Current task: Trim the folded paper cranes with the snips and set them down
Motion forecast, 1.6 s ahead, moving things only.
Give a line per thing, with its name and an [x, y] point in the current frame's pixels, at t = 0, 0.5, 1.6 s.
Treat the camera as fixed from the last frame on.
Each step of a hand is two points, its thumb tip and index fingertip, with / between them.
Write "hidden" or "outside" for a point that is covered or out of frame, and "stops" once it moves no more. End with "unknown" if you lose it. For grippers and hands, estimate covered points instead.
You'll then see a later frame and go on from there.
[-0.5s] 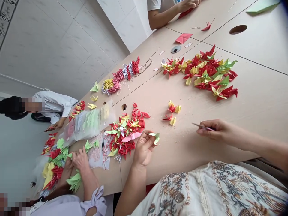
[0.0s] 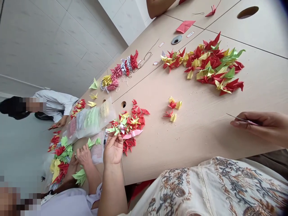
light green paper crane: [115, 130] [115, 128] [118, 124]
small metal thread snips: [226, 126] [245, 127] [241, 126]
left hand: [110, 132]/[113, 129] [126, 133]/[117, 129] [170, 110]/[170, 107]

